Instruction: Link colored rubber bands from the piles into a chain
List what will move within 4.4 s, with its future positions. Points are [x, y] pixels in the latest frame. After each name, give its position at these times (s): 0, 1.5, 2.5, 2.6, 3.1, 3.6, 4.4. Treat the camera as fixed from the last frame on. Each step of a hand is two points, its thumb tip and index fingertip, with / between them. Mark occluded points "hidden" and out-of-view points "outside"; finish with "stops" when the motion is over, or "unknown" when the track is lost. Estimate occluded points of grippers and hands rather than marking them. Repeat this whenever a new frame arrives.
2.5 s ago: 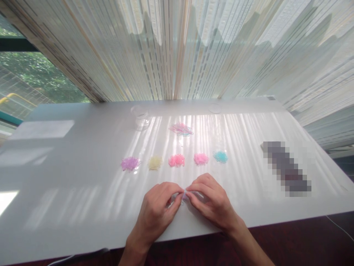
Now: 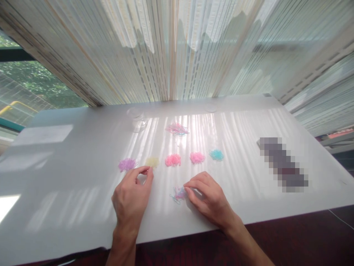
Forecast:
left hand: [146, 171]/[148, 172] [182, 191]/[185, 189] [181, 193]/[185, 192] [180, 193]/[185, 191] [176, 191]/[179, 190] [178, 193]/[180, 191] [179, 191]/[180, 192]

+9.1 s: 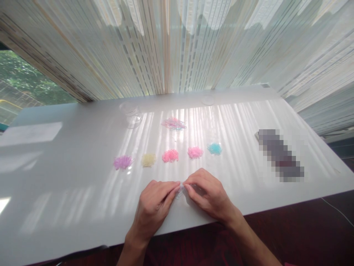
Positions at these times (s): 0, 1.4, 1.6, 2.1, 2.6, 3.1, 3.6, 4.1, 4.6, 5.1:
small tangle of multicolored rubber bands: [181, 188] [178, 191] stops
left hand: [176, 190]/[181, 187] [162, 180]/[161, 183] [139, 167]/[137, 169] [136, 164]/[136, 168] [151, 172]/[152, 168] [174, 190]/[178, 188] [171, 197]/[173, 191] [169, 201]/[168, 200] [177, 201]/[181, 196] [177, 198]/[181, 197]
right hand: [187, 185]/[184, 188] [188, 186]/[184, 187] [188, 185]/[184, 189] [187, 186]/[183, 189] [194, 181]/[186, 181] [191, 198]/[192, 201] [196, 188]/[195, 193] [197, 189]/[196, 195] [190, 196]/[189, 201] [185, 202]/[182, 194]

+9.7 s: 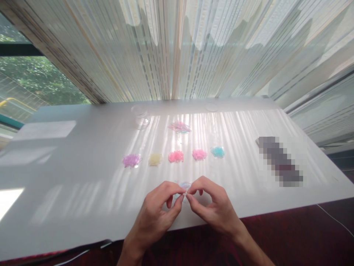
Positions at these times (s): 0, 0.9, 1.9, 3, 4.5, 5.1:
pale yellow rubber band: [185, 194] [184, 193] [151, 156] hidden hidden hidden
left hand: [180, 195]/[185, 193] [175, 190]/[177, 190] [148, 162]/[150, 158] [178, 191]/[182, 190] [183, 187]/[186, 187] [183, 186]/[186, 187]
right hand: [189, 195]/[189, 197] [195, 191]/[193, 194] [201, 181]/[199, 184] [194, 190]/[192, 183] [197, 185]/[193, 185] [199, 183]/[195, 181]

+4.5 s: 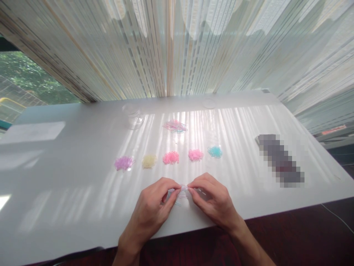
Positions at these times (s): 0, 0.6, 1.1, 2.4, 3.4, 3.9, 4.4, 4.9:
pink rubber band: hidden [183, 186] [166, 162] [169, 161] [195, 155] hidden hidden hidden
left hand: [177, 190]/[180, 191] [178, 189]/[180, 191] [163, 164]/[161, 167] [165, 163]/[166, 162] [191, 158]/[193, 157] [183, 166]/[186, 162] [162, 186]/[166, 184] [160, 188]/[165, 188]
right hand: [191, 188]/[188, 189] [194, 186]/[190, 185] [195, 185]/[189, 186] [192, 186]/[187, 185] [216, 173]/[213, 173] [216, 174]/[213, 174] [203, 164]/[203, 162] [197, 158]/[194, 159]

